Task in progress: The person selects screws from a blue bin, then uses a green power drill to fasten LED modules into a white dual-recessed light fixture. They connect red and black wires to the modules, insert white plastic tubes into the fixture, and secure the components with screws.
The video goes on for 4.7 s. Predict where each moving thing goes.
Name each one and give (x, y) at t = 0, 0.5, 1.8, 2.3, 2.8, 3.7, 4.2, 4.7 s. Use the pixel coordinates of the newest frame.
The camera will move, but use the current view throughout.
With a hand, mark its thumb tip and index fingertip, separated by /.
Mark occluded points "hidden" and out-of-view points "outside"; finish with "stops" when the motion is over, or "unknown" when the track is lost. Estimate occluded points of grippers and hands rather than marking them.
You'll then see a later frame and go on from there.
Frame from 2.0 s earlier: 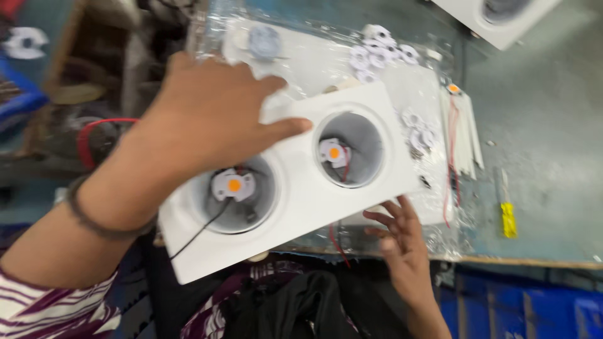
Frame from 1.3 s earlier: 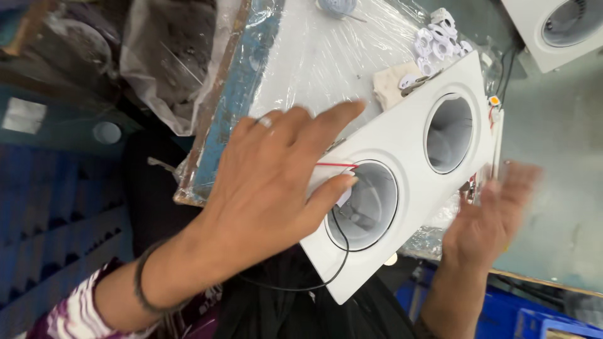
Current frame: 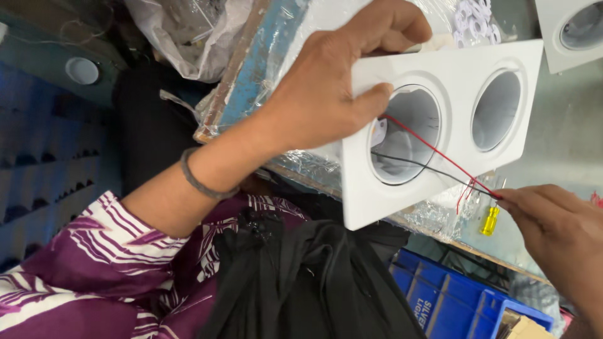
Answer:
white dual-recessed light fixture: (452, 127) (458, 136) (460, 134) (463, 123) (455, 127) (452, 143) (436, 136) (434, 138)
left hand: (379, 92)/(399, 47) (394, 82)/(421, 46) (393, 109)/(434, 73) (393, 102)/(426, 77) (380, 99)/(407, 79) (376, 92)/(397, 73) (363, 75)/(379, 52) (357, 84)/(375, 61)
right hand: (498, 199)/(496, 188) (500, 224)/(501, 208) (393, 180)/(384, 165) (394, 182)/(381, 166) (383, 173)/(373, 162) (345, 237)/(346, 241) (372, 239)/(373, 221) (351, 223)/(355, 222)

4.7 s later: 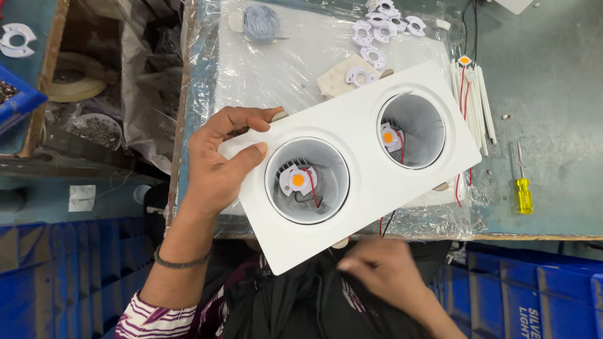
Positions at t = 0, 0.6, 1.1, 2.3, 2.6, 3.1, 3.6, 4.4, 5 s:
white dual-recessed light fixture: (360, 160) (367, 161) (339, 136) (338, 169) (372, 185) (357, 130) stops
left hand: (262, 150)/(264, 127) (271, 152)/(276, 134) (242, 125)/(242, 106) (250, 133)/(243, 115) (267, 143)/(262, 123) (337, 241)/(336, 242) (353, 213)/(357, 216) (372, 209)/(373, 212) (361, 227)/(361, 223)
right hand: (343, 260)/(350, 257) (345, 283)/(347, 276) (336, 195)/(320, 200) (306, 229)/(298, 215) (326, 218)/(312, 214) (353, 195)/(337, 205) (372, 248)/(356, 240) (416, 262)/(406, 259) (478, 81)/(485, 85)

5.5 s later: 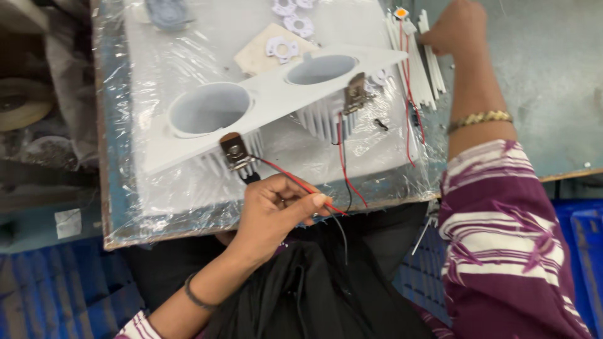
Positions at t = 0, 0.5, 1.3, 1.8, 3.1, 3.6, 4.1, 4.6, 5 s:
white plastic tube: (432, 55) (467, 96) (359, 236) (354, 234) (345, 217) (346, 217) (347, 212) (433, 276) (457, 235)
left hand: (317, 197)/(319, 195) (325, 182)/(333, 176) (301, 212)/(293, 202) (307, 212)/(297, 204) (316, 205)/(309, 199) (320, 213)/(312, 208) (331, 208)/(324, 203) (322, 164)/(339, 185) (291, 131)/(333, 146)
right hand: (411, 34)/(432, 44) (468, 97)/(463, 82) (351, 238)/(349, 227) (350, 239)/(346, 229) (346, 218)/(339, 213) (345, 218)/(340, 211) (349, 216)/(350, 203) (380, 240)/(373, 221) (394, 211)/(400, 206)

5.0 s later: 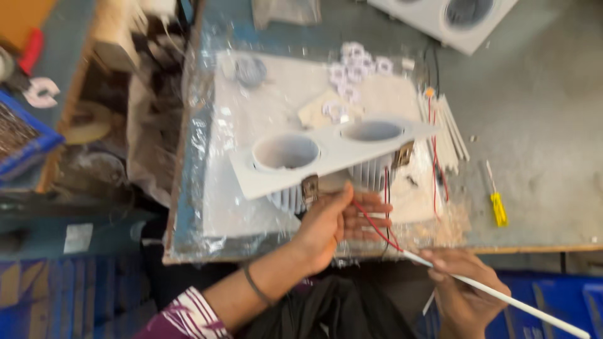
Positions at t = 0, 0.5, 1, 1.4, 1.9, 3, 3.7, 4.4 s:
white plastic tube: (495, 294) (469, 284) (437, 272) (434, 280) (437, 282) (438, 269) (411, 251) (369, 243)
left hand: (347, 182)/(379, 199) (331, 189)/(362, 191) (330, 190)/(355, 188) (305, 200)/(323, 200) (300, 205)/(327, 205) (343, 218)/(347, 225) (314, 203)/(330, 210) (300, 213)/(317, 214)
right hand: (433, 265)/(440, 261) (422, 244)/(426, 243) (384, 238)/(396, 228) (377, 253)/(383, 244) (376, 248)/(383, 242) (382, 239)/(387, 235) (357, 227)/(363, 222) (321, 212)/(329, 206)

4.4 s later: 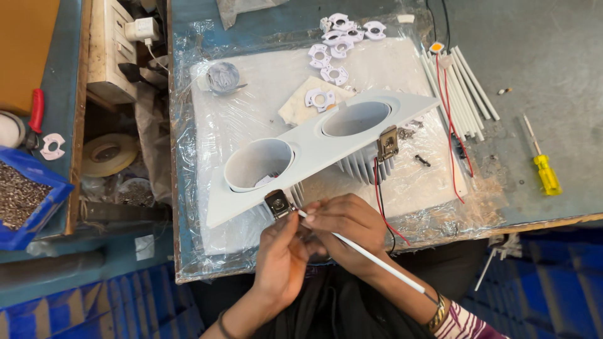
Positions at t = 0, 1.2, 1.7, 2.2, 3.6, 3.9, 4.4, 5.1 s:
white dual-recessed light fixture: (311, 149) (311, 149) (311, 149) (311, 149) (307, 191) (335, 251) (282, 181) (281, 190)
white plastic tube: (363, 251) (350, 251) (344, 243) (336, 244) (317, 288) (358, 320) (291, 265) (270, 268)
left hand: (294, 221)/(313, 219) (390, 310)/(386, 297) (382, 307)/(386, 288) (376, 309)/(373, 302) (254, 257)/(258, 253) (282, 312)/(283, 303) (217, 265)/(221, 227) (352, 264)/(365, 243)
right hand: (309, 221)/(311, 217) (290, 224)/(307, 216) (289, 220)/(299, 209) (284, 214)/(297, 201) (385, 211)/(391, 210) (400, 246)/(401, 243) (398, 226)/(389, 234) (394, 303)/(380, 297)

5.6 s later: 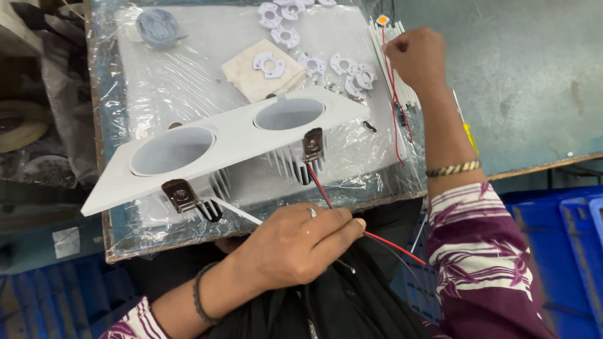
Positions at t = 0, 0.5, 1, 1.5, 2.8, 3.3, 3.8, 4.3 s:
white plastic tube: hidden (421, 24) (469, 120) (406, 142) (510, 198) (478, 229) (433, 228) (356, 214)
left hand: (344, 242)/(356, 221) (362, 252)/(369, 233) (312, 220)/(307, 226) (327, 228)/(323, 234) (396, 225)/(412, 163) (339, 180)/(332, 183) (308, 162)/(305, 163) (329, 221)/(349, 195)
right hand: (385, 44)/(391, 47) (424, 16)/(417, 12) (416, 129)/(419, 118) (389, 170)/(390, 138) (411, 199)/(449, 192) (392, 191)/(426, 198) (377, 196)/(387, 198) (315, 178)/(329, 171)

